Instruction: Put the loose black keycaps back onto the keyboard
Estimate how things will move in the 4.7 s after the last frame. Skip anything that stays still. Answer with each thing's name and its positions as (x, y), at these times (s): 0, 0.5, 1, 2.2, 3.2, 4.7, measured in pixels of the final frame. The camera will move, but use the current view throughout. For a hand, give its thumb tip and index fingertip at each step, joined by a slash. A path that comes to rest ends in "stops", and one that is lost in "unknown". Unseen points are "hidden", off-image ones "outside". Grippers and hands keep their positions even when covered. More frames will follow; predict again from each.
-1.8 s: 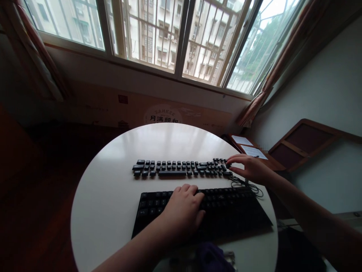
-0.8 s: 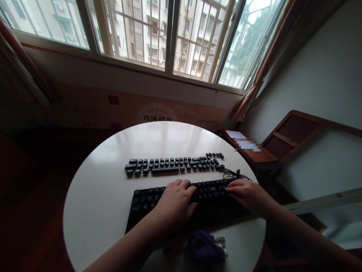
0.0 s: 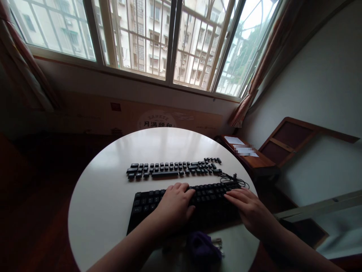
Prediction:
small black keycap: hidden hidden hidden (214, 155) (230, 193) hidden
right hand: (243, 206)/(224, 195) (233, 201)/(218, 197) (214, 155)/(210, 155) (214, 155)/(210, 154) (232, 196)/(229, 195) (225, 205)/(217, 198)

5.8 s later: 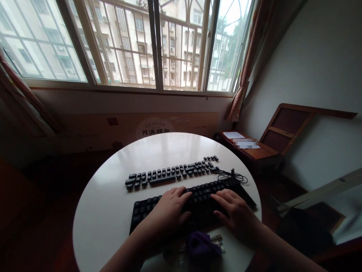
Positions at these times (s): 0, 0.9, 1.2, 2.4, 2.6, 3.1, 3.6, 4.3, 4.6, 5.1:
small black keycap: (205, 159) (205, 159) (205, 159) (205, 159) (204, 158) (228, 177) (232, 186) stops
right hand: (217, 211)/(211, 197) (215, 199)/(211, 192) (213, 202)/(209, 193) (203, 158)/(202, 154) (202, 158)/(201, 156) (228, 180)/(226, 179) (233, 190)/(230, 189) (232, 189)/(228, 189) (232, 189)/(228, 188) (235, 190)/(230, 187)

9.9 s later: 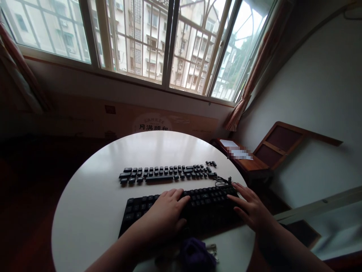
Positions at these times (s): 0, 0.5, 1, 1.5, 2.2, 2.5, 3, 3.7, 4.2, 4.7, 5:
small black keycap: (208, 163) (208, 163) (207, 160) (219, 168) (233, 195) (232, 196) hidden hidden hidden hidden hidden
small black keycap: (211, 163) (211, 163) (211, 163) (211, 163) (211, 163) (211, 163) (211, 163) (211, 163) (211, 163) (210, 161) (223, 173)
right hand: (234, 210)/(227, 198) (214, 164)/(210, 160) (206, 162)/(206, 160) (221, 171)/(218, 168) (236, 198)/(231, 195) (235, 198)/(230, 197) (235, 209)/(228, 193) (232, 202)/(226, 199) (216, 164)/(213, 160) (210, 163)/(209, 162) (224, 175)/(220, 174)

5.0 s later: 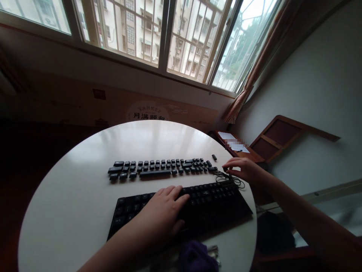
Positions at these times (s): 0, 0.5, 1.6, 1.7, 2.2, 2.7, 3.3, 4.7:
small black keycap: (225, 168) (239, 190) hidden hidden hidden hidden hidden hidden
right hand: (226, 171)/(222, 169) (241, 194)/(237, 191) (246, 200)/(242, 189) (243, 199)/(239, 192) (231, 200)/(228, 196) (227, 200)/(224, 196) (228, 199)/(224, 198) (227, 201)/(222, 196)

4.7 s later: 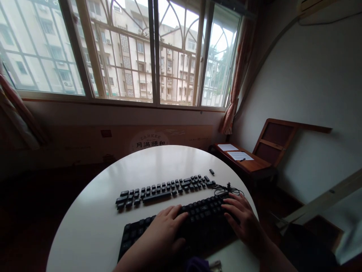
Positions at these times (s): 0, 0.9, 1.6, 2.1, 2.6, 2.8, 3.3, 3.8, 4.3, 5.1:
long black keycap: (212, 172) (213, 172) (240, 186) (245, 201) (244, 203) (243, 205) hidden hidden hidden hidden
right hand: (226, 213)/(221, 209) (211, 171)/(212, 168) (236, 185)/(242, 185) (239, 201)/(246, 202) (241, 203)/(244, 205) (241, 204)/(243, 208) (246, 211)/(243, 196) (243, 214)/(238, 200) (241, 218)/(236, 201) (234, 216)/(228, 205)

